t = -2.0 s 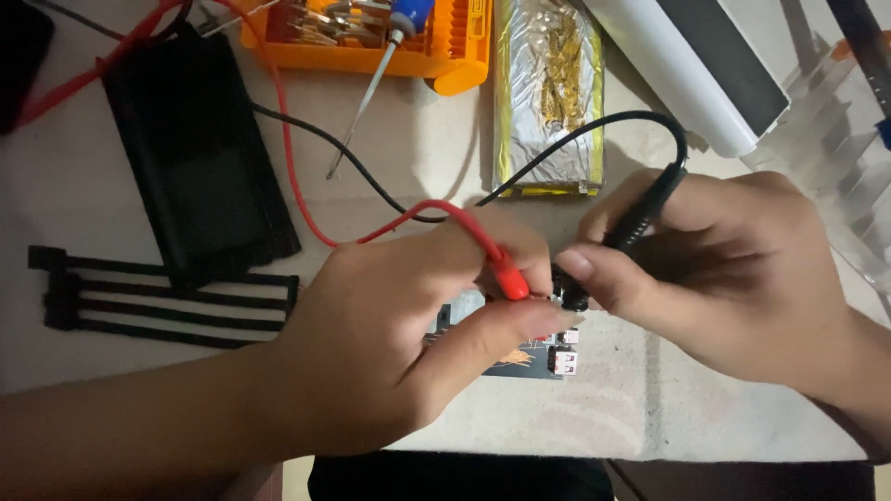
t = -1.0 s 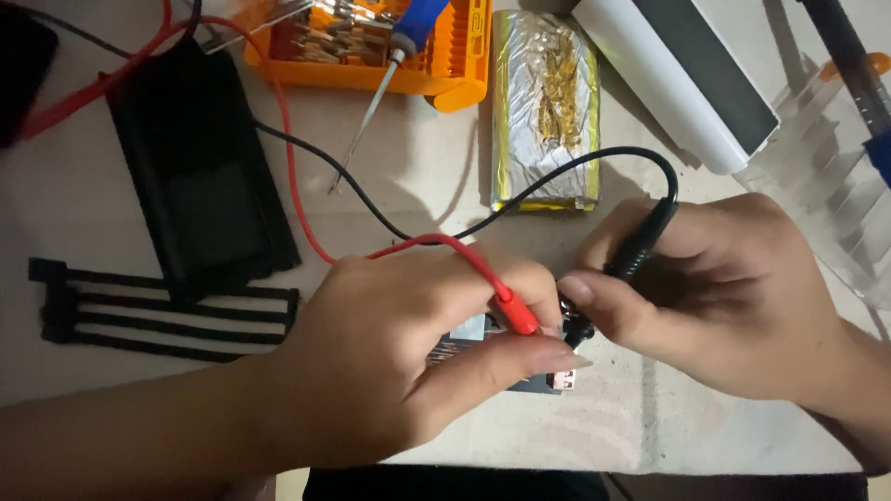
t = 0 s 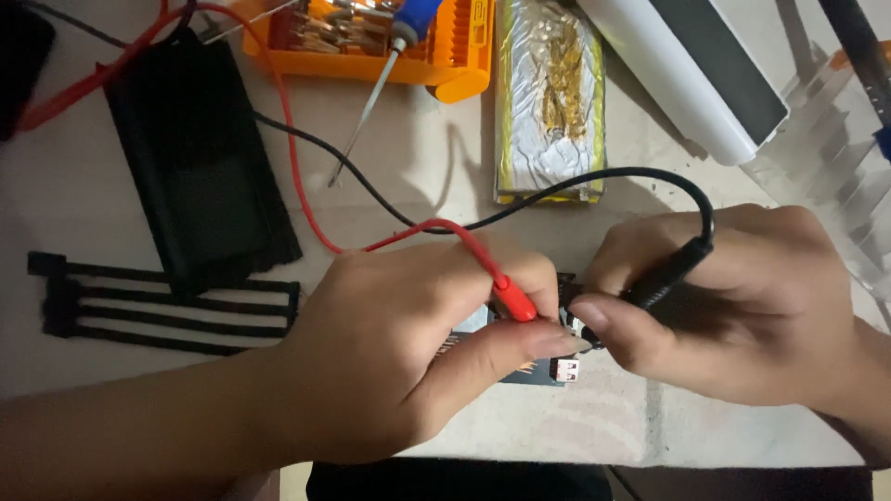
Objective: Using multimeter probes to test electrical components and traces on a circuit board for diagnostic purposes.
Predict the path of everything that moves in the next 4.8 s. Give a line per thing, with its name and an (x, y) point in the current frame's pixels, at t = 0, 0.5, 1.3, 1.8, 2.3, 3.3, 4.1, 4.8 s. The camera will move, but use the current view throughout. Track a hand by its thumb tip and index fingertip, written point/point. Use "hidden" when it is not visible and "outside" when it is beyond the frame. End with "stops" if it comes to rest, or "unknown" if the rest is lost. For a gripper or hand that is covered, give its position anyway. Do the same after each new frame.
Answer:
red multimeter probe: (523, 310) (531, 342) (532, 349) (528, 346) (526, 321) (522, 340) (519, 398) (508, 373)
black multimeter probe: (645, 291) (653, 316) (652, 315) (650, 320) (692, 215) (705, 285) (706, 305) (703, 289)
left hand: (560, 336)/(541, 341) (564, 366)/(518, 373) (569, 378)/(531, 371) (569, 376)/(528, 371) (568, 346)/(540, 352) (558, 349)/(558, 335) (582, 390)/(557, 365) (560, 373)/(567, 333)
right hand: (578, 314)/(608, 311) (577, 329)/(613, 323) (581, 326)/(613, 326) (576, 329)/(613, 324) (637, 202)/(639, 238) (624, 271)/(650, 280) (617, 282)/(653, 299) (610, 276)/(667, 298)

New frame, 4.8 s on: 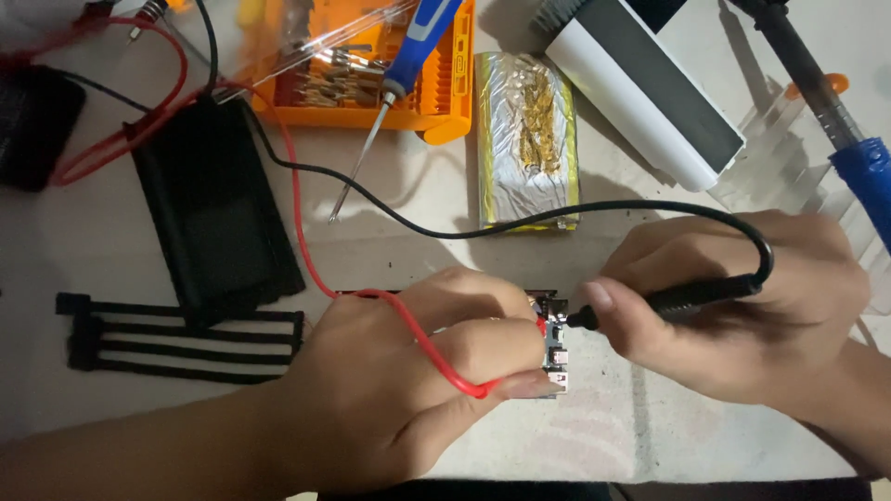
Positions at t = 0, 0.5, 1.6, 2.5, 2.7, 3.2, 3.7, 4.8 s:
red multimeter probe: (491, 384) (491, 363) (490, 366) (497, 387) (498, 393) (500, 376) (498, 329) (440, 266)
black multimeter probe: (663, 302) (661, 300) (657, 294) (658, 297) (658, 297) (655, 311) (656, 301) (663, 259)
left hand: (540, 383)/(543, 345) (528, 360)/(533, 341) (535, 362)/(528, 347) (551, 386)/(544, 357) (555, 392)/(547, 357) (545, 380)/(544, 351) (539, 346)/(526, 334) (459, 266)/(479, 278)
right hand: (580, 292)/(634, 311) (582, 291)/(632, 308) (579, 290)/(629, 307) (579, 291)/(625, 305) (579, 288)/(624, 306) (572, 298)/(618, 309) (570, 280)/(633, 315) (595, 231)/(628, 311)

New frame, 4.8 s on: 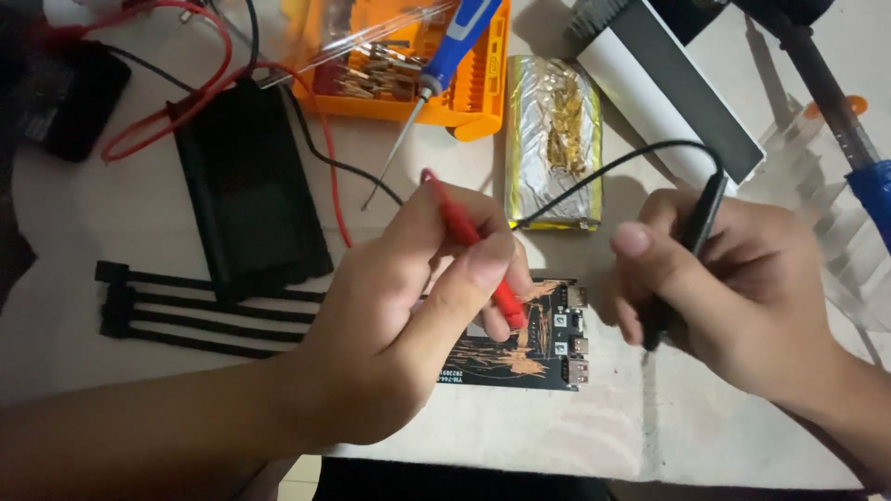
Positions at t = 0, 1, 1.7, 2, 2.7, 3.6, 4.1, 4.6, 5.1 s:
red multimeter probe: (475, 250) (484, 273) (339, 246) (349, 244) (380, 277) (385, 284) (385, 284) (384, 283) (302, 233)
black multimeter probe: (685, 257) (658, 277) (616, 257) (617, 262) (619, 264) (611, 268) (611, 272) (607, 274) (619, 278)
left hand: (496, 251)/(509, 265) (521, 291)/(517, 248) (362, 266)/(378, 214) (370, 257)/(378, 227) (406, 291)/(409, 268) (410, 300)/(413, 288) (412, 301)/(412, 278) (410, 297)/(410, 275) (343, 244)/(349, 227)
right hand: (621, 228)/(647, 307) (613, 253)/(586, 303) (599, 285)/(582, 255) (599, 278)/(588, 271) (584, 282)/(577, 275) (575, 288)/(565, 286) (570, 293)/(560, 292) (566, 298)/(555, 294) (587, 297)/(584, 294)

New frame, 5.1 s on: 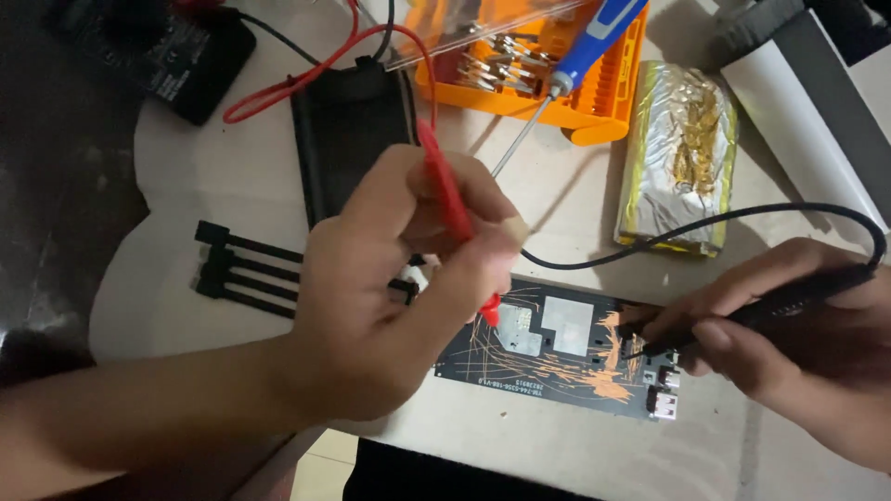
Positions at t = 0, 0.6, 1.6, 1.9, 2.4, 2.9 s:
red multimeter probe: (461, 227) (508, 281) (457, 287) (486, 294) (495, 301) (497, 292)
left hand: (504, 243)/(508, 226) (543, 299)/(543, 275) (505, 291)/(525, 319) (534, 302)/(552, 302) (534, 317)/(551, 298) (538, 308)/(551, 293)

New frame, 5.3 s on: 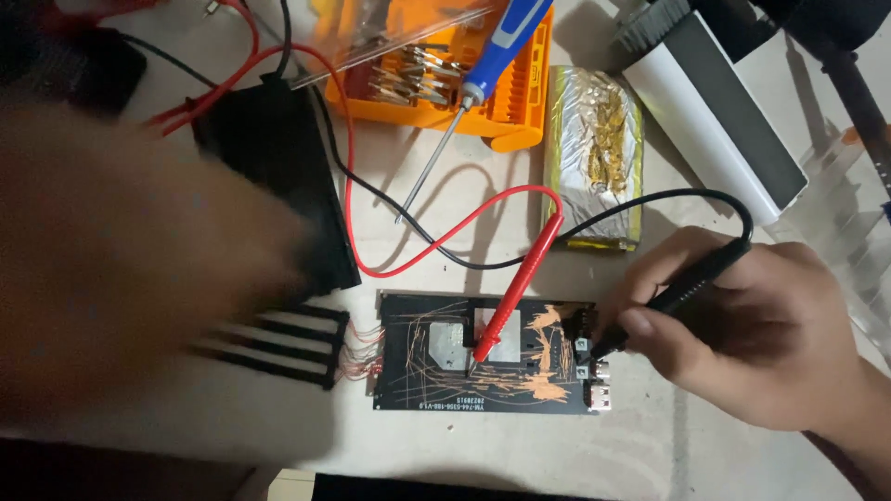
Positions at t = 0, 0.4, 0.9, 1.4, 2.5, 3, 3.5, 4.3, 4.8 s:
red multimeter probe: (518, 288) (534, 254) (512, 277) (510, 302) (512, 315) (511, 314) (512, 318) stops
left hand: (269, 361)/(241, 291) (533, 332)/(536, 298) (548, 336)/(504, 240) (547, 342)/(537, 322) (544, 348)/(551, 319) (544, 350)/(547, 316) (545, 351)/(549, 326) (545, 355)/(546, 330) (549, 359)/(544, 327)
right hand: (628, 315)/(630, 316) (628, 323)/(622, 321) (629, 307)/(623, 310) (636, 306)/(623, 312) (616, 325)/(619, 305) (616, 320)/(617, 301) (618, 321)/(617, 309) stops

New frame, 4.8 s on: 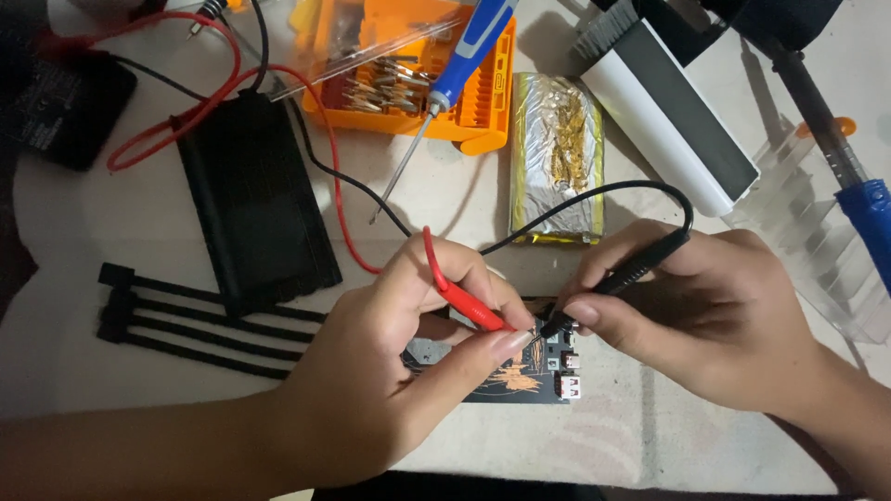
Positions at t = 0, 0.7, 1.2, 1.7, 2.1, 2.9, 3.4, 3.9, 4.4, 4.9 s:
left hand: (508, 341)/(505, 313) (508, 341)/(512, 318) (510, 341)/(510, 313) (509, 343)/(510, 311) (509, 343)/(514, 316) (510, 345)/(510, 326) stops

